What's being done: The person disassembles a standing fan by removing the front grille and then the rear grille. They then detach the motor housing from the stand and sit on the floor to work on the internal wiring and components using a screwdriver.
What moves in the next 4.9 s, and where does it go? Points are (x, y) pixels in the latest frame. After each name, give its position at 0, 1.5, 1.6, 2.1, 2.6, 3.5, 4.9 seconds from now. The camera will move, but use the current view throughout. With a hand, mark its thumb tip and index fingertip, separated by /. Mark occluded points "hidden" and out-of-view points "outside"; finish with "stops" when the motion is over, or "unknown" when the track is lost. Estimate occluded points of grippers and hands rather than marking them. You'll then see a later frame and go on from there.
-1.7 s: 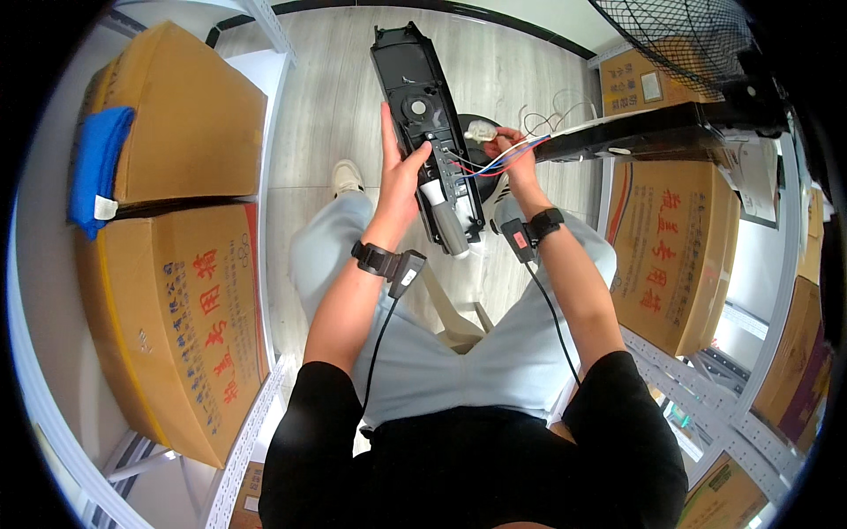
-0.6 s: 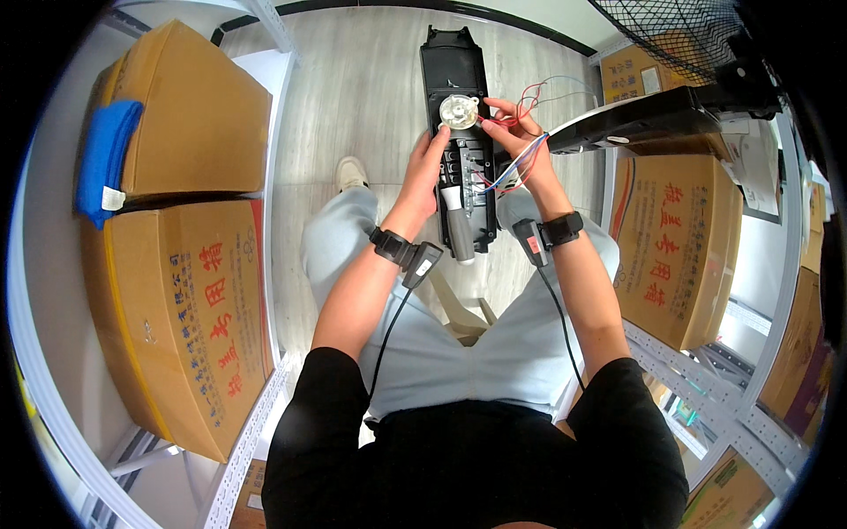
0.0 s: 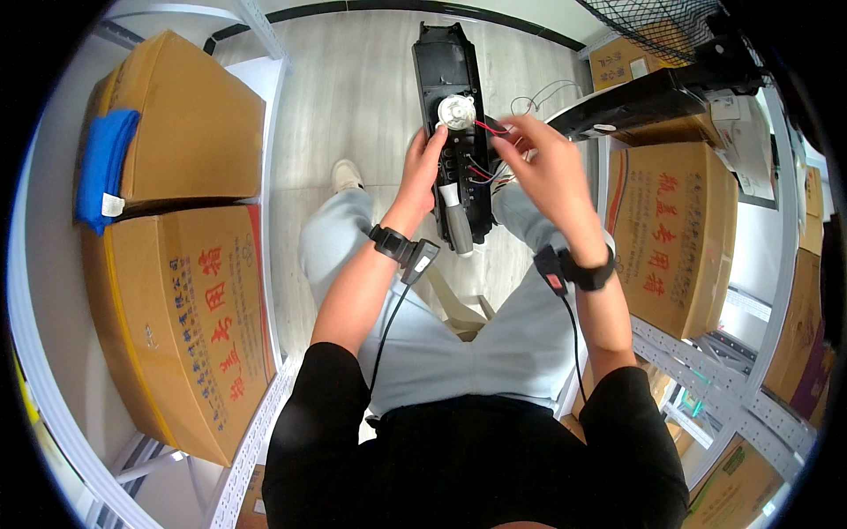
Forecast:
black plastic control panel cover: (454, 134) (460, 135) (456, 136) (445, 132) (436, 135) (445, 146) (444, 148)
round white timer switch: (457, 111) (462, 110) (458, 111) (440, 102) (429, 109) (439, 119) (441, 116)
gray and white screwdriver: (454, 212) (457, 213) (458, 214) (461, 207) (534, 237) (482, 115) (531, 153)
left hand: (441, 126)/(450, 127) (453, 136)/(456, 127) (450, 136)/(453, 128) (434, 124)/(439, 123) (422, 118)/(427, 114) (435, 124)/(439, 124) (443, 126)/(444, 112)
right hand: (495, 143)/(502, 123) (479, 123)/(488, 93) (474, 161)/(487, 133) (462, 239)/(464, 178) (548, 269)/(542, 215) (495, 136)/(499, 107) (549, 171)/(552, 147)

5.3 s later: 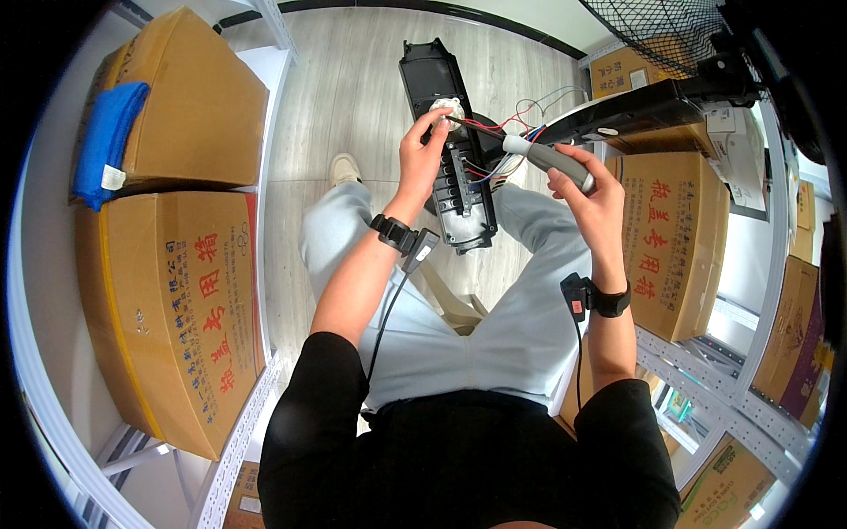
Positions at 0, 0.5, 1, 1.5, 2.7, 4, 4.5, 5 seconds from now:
gray and white screwdriver: (536, 153) (527, 154) (495, 157) (514, 155) (498, 127) (487, 122) (497, 116) (499, 124)
left hand: (448, 122)/(452, 112) (450, 124)/(452, 115) (447, 128)/(449, 117) (451, 126)/(448, 108) (462, 135)/(461, 112) stops
right hand: (552, 171)/(556, 150) (542, 177)/(548, 149) (515, 193)/(497, 165) (529, 179)/(534, 150) (505, 135)/(523, 107) (494, 128)/(495, 93) (515, 110)/(521, 87) (496, 122)/(517, 94)

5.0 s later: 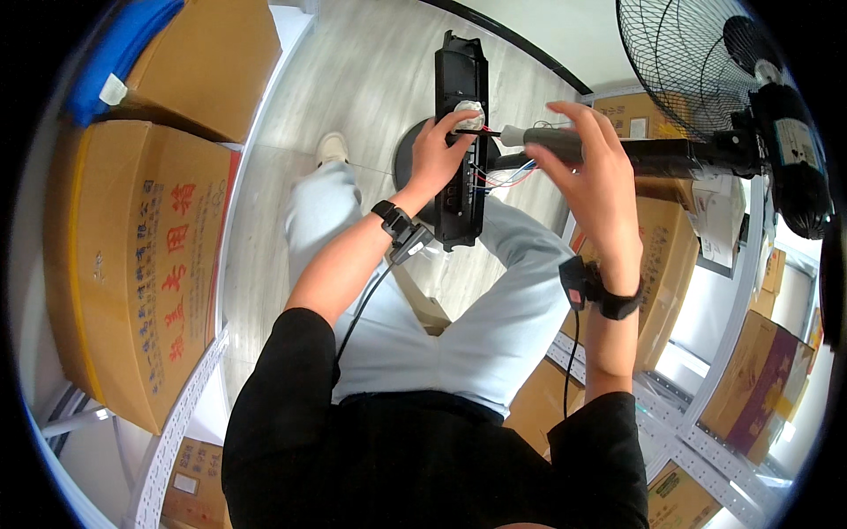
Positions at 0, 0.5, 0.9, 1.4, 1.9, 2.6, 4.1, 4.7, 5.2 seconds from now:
gray and white screwdriver: (535, 139) (526, 140) (525, 141) (523, 142) (544, 111) (558, 151) (540, 152) (515, 154) (574, 143)
right hand: (534, 137)/(557, 117) (535, 151)/(553, 128) (538, 160)/(555, 135) (535, 162)/(547, 131) (558, 125)/(573, 108) (580, 163)/(591, 150) (558, 175)/(567, 153) (547, 196)/(527, 173) (594, 177)/(599, 153)

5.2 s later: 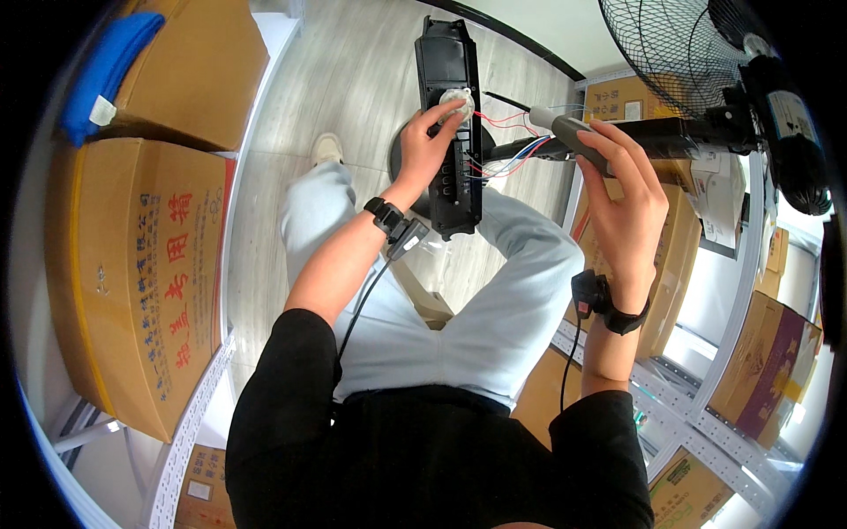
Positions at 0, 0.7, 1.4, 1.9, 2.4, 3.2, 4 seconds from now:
right hand: (585, 161)/(587, 135) (565, 151)/(574, 129) (553, 129)/(582, 108) (555, 127)/(575, 109) (563, 131)/(580, 119) (571, 126)/(585, 114) (563, 130)/(585, 118)

